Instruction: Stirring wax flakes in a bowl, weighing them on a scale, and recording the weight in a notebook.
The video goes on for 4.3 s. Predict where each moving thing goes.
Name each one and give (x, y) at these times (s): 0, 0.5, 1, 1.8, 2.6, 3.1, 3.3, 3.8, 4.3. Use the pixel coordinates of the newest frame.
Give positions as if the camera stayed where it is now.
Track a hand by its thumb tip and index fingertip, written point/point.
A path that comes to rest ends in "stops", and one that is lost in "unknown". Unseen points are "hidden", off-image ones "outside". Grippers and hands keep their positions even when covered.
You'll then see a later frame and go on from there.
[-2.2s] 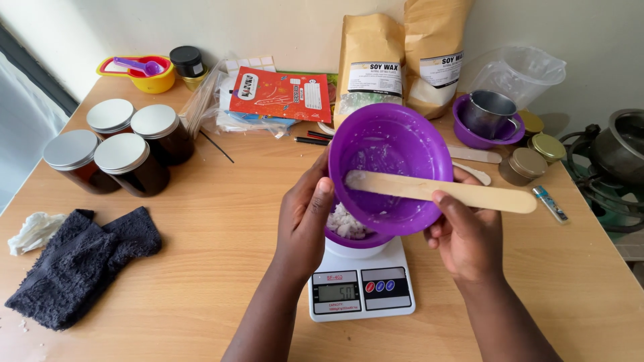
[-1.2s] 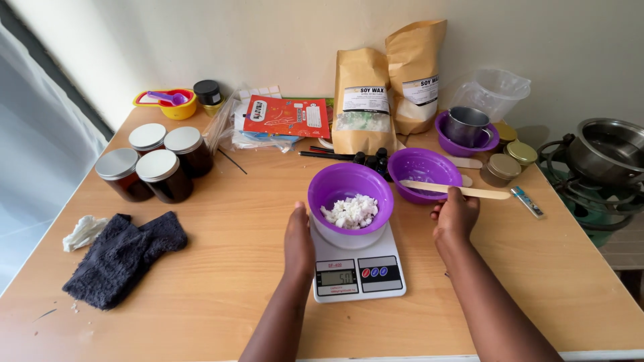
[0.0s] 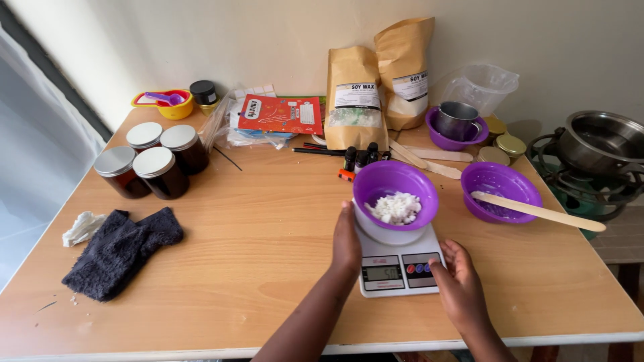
white digital kitchen scale: (401, 251) (442, 249) stops
purple bowl of wax flakes: (395, 196) (438, 193) stops
wide wooden stirring stick: hidden hidden hidden hidden hidden hidden hidden (418, 131) (415, 101)
left hand: (344, 203)/(367, 199) (397, 203)/(390, 197) (384, 169)/(384, 164) (365, 188)/(369, 185) (366, 188)/(369, 181) (365, 190)/(368, 183) (366, 190)/(367, 183) (366, 191)/(367, 183) (368, 180)/(362, 168)
right hand: (434, 260)/(444, 241) (469, 260)/(482, 241) (468, 238)/(491, 196) (409, 154)/(412, 148) (415, 166)/(412, 165) (406, 167)/(405, 161) (404, 157)/(403, 157) (410, 140)/(399, 143) (417, 89)/(406, 94)

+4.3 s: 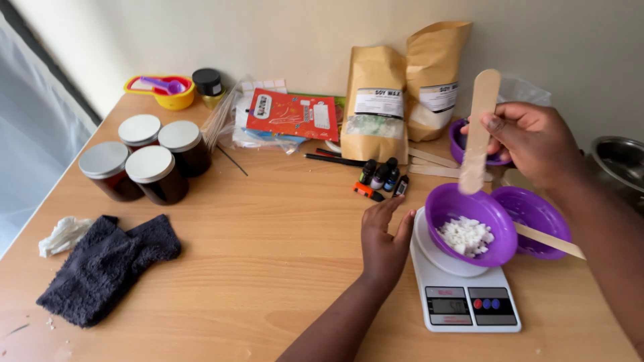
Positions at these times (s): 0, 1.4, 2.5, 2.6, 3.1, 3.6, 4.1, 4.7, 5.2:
wide wooden stirring stick: (479, 132) (356, 200) (367, 193) (362, 196) (354, 200) (352, 202) (348, 199) (364, 215) (397, 209)
red exercise book: (293, 115) (293, 115) (293, 115) (293, 115) (293, 115) (293, 115) (293, 115) (275, 109) (274, 108)
left hand: (413, 213)/(405, 198) (367, 233)/(375, 226) (327, 235)/(305, 201) (329, 235)/(310, 202) (331, 232)/(327, 207) (333, 226)/(343, 213) (331, 222)/(349, 226) (294, 130)/(297, 146) (289, 152)/(285, 140)
right hand: (485, 118)/(469, 122) (371, 244)/(381, 243) (354, 228)/(352, 223) (360, 225)/(351, 225) (350, 234)/(344, 240) (350, 237)/(345, 240) (350, 230)/(342, 243) (342, 258)/(344, 259) (360, 255)/(366, 255)

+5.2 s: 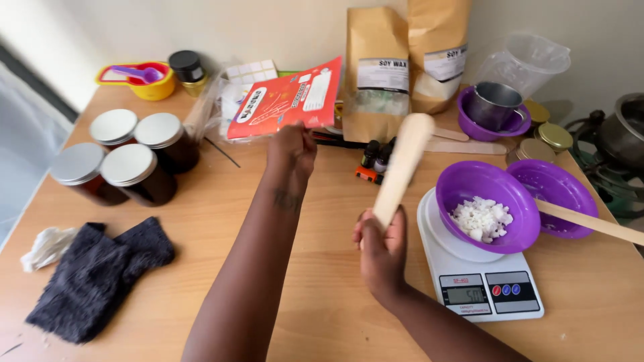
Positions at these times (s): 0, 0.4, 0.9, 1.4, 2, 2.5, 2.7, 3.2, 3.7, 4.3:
wide wooden stirring stick: (399, 176) (481, 206) (453, 254) (482, 289) (461, 269) (423, 253) (366, 258) (389, 257) (298, 294) (286, 299)
red exercise book: (287, 101) (355, 213) (341, 252) (322, 258) (297, 268) (298, 261) (296, 259) (301, 260) stops
black pen: hidden (321, 202) (321, 202) (321, 202) (321, 202) (321, 202) (321, 202) (321, 202) (321, 202) (321, 269)
left hand: (302, 135)/(298, 125) (318, 243)/(316, 254) (352, 308)/(338, 286) (272, 314)/(279, 320) (331, 322)/(318, 280) (272, 309)/(260, 306) (260, 305)/(226, 312) (342, 311)/(324, 274) (292, 275)/(318, 289) (282, 278)/(304, 293)
right hand: (368, 218)/(374, 218) (428, 231)/(434, 222) (429, 282)/(428, 278) (443, 298)/(442, 293) (435, 291)/(431, 288) (408, 284)/(402, 278) (387, 288)/(379, 277) (410, 291)/(404, 294) (348, 208)/(347, 208) (331, 246)/(328, 253)

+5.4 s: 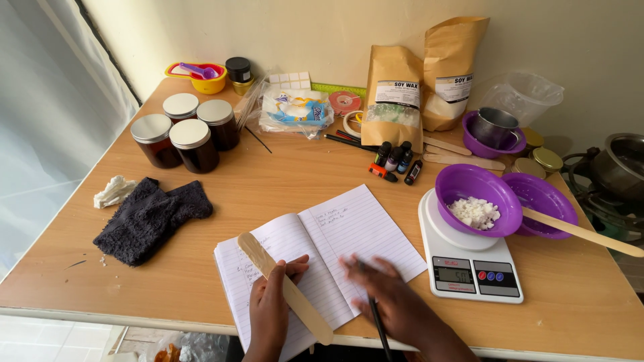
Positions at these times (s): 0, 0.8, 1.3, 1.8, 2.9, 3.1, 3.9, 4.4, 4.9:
wide wooden stirring stick: (286, 288) (291, 252) (289, 252) stops
black pen: (376, 317) (410, 249) (376, 176) (358, 181) (331, 199) (330, 197) (335, 196) stops
left hand: (281, 262)/(308, 269) (290, 229)/(305, 252) (288, 229)/(303, 252) (285, 229)/(299, 254) stops
right hand: (353, 303)/(344, 273) (413, 238)/(387, 243) (362, 185)/(341, 190) (345, 191)/(340, 203) (324, 214)/(336, 220) stops

